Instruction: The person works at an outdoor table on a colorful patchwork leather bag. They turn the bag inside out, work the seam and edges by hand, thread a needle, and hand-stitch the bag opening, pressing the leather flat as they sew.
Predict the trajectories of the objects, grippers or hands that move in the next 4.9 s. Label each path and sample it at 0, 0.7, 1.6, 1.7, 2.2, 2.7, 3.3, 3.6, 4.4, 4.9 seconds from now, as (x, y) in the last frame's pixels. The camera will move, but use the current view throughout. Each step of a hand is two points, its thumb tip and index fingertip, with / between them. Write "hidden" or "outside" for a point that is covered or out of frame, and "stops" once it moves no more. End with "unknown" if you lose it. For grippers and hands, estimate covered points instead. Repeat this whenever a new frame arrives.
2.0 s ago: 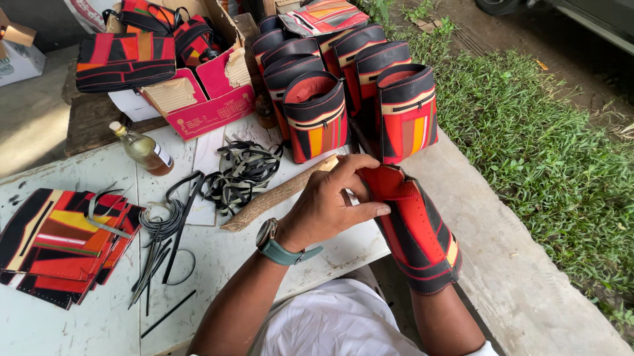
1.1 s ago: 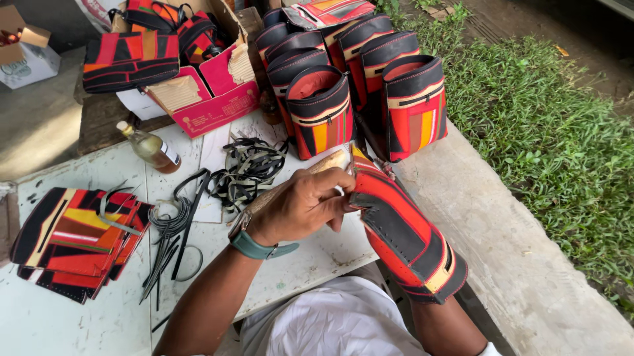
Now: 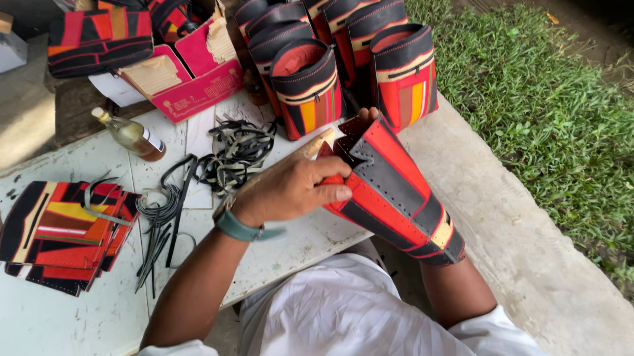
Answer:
red and black patchwork leather bag with unstitched seams: (394, 196) (372, 190) (369, 186) (377, 182) (384, 172) (388, 155) (371, 177) (381, 170) (367, 184) (360, 189)
left hand: (350, 195)/(349, 178) (380, 171)/(398, 162) (364, 159)/(363, 157) (370, 150)/(365, 151) (379, 163)/(367, 137) (373, 140)/(370, 128) (368, 148)/(357, 144) (354, 141)/(361, 133) (377, 176)/(381, 165) (367, 171)/(364, 168)
right hand: (353, 174)/(369, 120) (483, 237)/(473, 172) (388, 161)/(391, 156) (391, 158)/(400, 152) (401, 140)/(409, 134) (417, 145)/(437, 89) (386, 172)/(395, 169) (365, 222)/(368, 205) (389, 187)/(392, 168) (388, 176)/(391, 180)

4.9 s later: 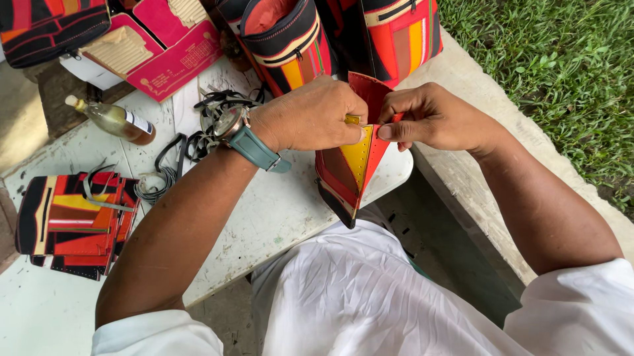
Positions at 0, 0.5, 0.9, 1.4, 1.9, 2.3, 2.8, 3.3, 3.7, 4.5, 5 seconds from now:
red and black patchwork leather bag with unstitched seams: (353, 153) (349, 152) (344, 154) (379, 135) (384, 160) (367, 146) (351, 151) (352, 145) (352, 151) stops
left hand: (359, 132)/(355, 129) (358, 122)/(342, 122) (355, 148)/(337, 130) (336, 146)/(337, 130) (377, 193)/(378, 174) (353, 163)/(330, 131) (343, 155)/(325, 120) (349, 150)/(345, 137) (356, 145)/(329, 106) (345, 128)/(350, 112) (345, 124)/(347, 127)
right hand: (382, 136)/(388, 139) (371, 123)/(387, 124) (359, 123)/(372, 124) (406, 158)/(449, 106) (381, 169)/(432, 113) (363, 163)/(388, 95) (355, 172)/(374, 111) (356, 163)/(361, 110) (369, 143)/(370, 110) (359, 141)/(354, 120) (356, 140)/(360, 114)

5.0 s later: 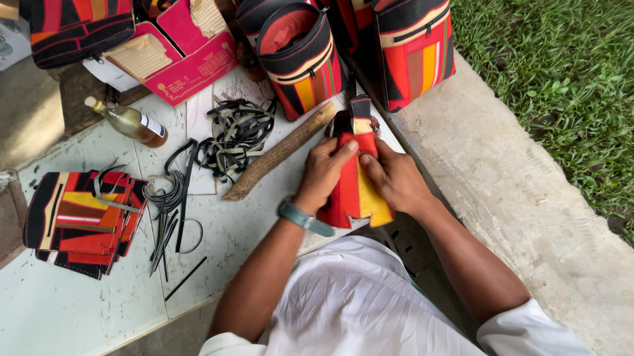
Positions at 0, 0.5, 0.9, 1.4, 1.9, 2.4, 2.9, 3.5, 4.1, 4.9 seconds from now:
red and black patchwork leather bag with unstitched seams: (355, 168) (361, 195) (359, 227) (367, 200) (363, 209) (364, 190) (361, 191) (362, 154) (368, 165) (360, 151)
left hand: (354, 142)/(357, 144) (393, 140)/(386, 131) (377, 177)/(369, 169) (361, 178)/(363, 173) (361, 156)/(355, 154) (356, 158)/(344, 138) (366, 141)/(363, 114) (334, 187)/(333, 180) (362, 232)/(358, 228) (337, 203)/(325, 156)
right hand: (365, 158)/(370, 132) (394, 167)/(386, 144) (387, 203)/(375, 136) (385, 182)/(379, 170) (381, 169)/(381, 160) (372, 143)/(370, 135) (368, 153)/(383, 141) (385, 194)/(399, 172) (381, 188)/(380, 170) (362, 199)/(361, 172)

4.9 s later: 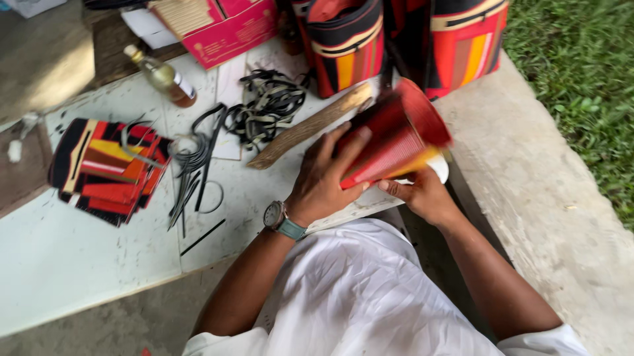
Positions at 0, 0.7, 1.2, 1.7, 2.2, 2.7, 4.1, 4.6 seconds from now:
red and black patchwork leather bag with unstitched seams: (394, 133) (352, 138) (352, 138) (352, 138) (352, 138) (352, 138) (341, 161) (333, 164)
short curved gray lacing strip: hidden hidden hidden hidden (259, 186) (308, 174) (477, 160) (462, 94)
left hand: (363, 183)/(361, 133) (200, 180)/(196, 172) (179, 175)/(172, 170) (163, 134)/(162, 136) (263, 186)/(266, 182) (175, 158)/(173, 154) (365, 155)/(369, 110) (352, 161)/(355, 114)
right hand: (385, 184)/(387, 158) (423, 163)/(441, 135) (397, 166)/(401, 167) (357, 179)/(357, 172) (278, 186)/(276, 179) (329, 173)/(332, 175) (484, 161)/(491, 163) (447, 125)/(460, 109)

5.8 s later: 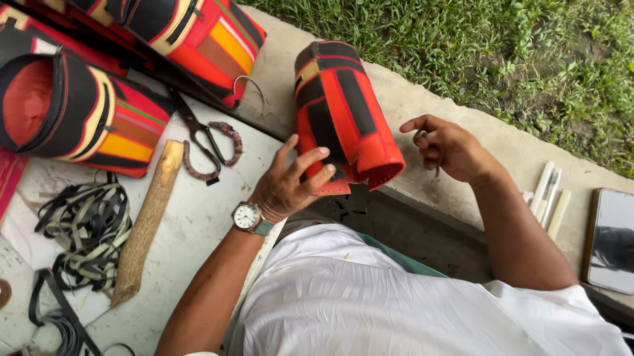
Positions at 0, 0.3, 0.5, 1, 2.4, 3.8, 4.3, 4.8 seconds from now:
red and black patchwork leather bag with unstitched seams: (344, 117) (345, 108) (343, 98) (325, 103) (360, 85) (371, 70) (373, 66) (371, 65)
short curved gray lacing strip: (436, 163) (444, 148) (429, 155) (369, 184) (342, 177) hidden hidden hidden
left hand: (330, 183)/(331, 171) (316, 162)/(335, 148) (308, 146)/(325, 118) (324, 184)/(296, 150) (333, 132)/(320, 132) (339, 133)/(332, 102) (360, 174)/(355, 148) (348, 161)/(346, 155)
right hand: (432, 140)/(407, 133) (430, 122)/(416, 121) (430, 133)/(420, 124) (369, 168)/(369, 162) (346, 195)/(344, 191) (364, 111)/(364, 101) (365, 112)/(365, 94) (364, 129)/(357, 111)

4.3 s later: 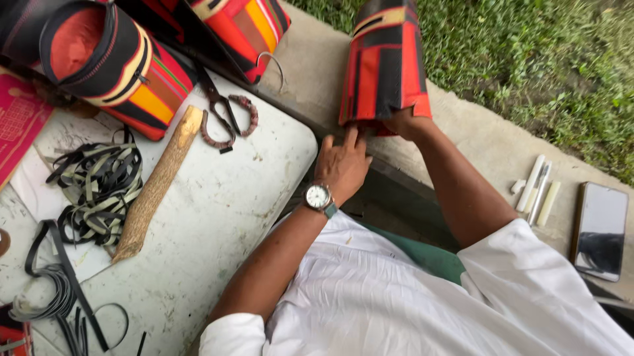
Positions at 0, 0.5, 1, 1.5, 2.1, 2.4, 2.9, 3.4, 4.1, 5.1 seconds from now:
red and black patchwork leather bag with unstitched seams: (384, 64) (383, 64) (382, 78) (381, 79) (382, 73) (381, 74) (379, 75) (378, 75) (382, 64) (380, 65)
left hand: (365, 161)/(363, 136) (355, 148)/(353, 143) (360, 158)/(358, 147) (351, 155)/(360, 133) (352, 153)/(359, 133) (348, 154)/(359, 131) (350, 153)/(361, 130) (362, 143)/(367, 133) (353, 103)/(355, 91) (349, 103)/(351, 91)
right hand: (373, 109)/(374, 93) (370, 126)/(365, 110) (375, 144)/(371, 123) (377, 126)/(373, 116) (370, 112)/(369, 113) (371, 120)/(370, 112) (373, 119)/(372, 110) (372, 120)/(369, 109) (372, 92)/(374, 75) (374, 86)/(372, 76)

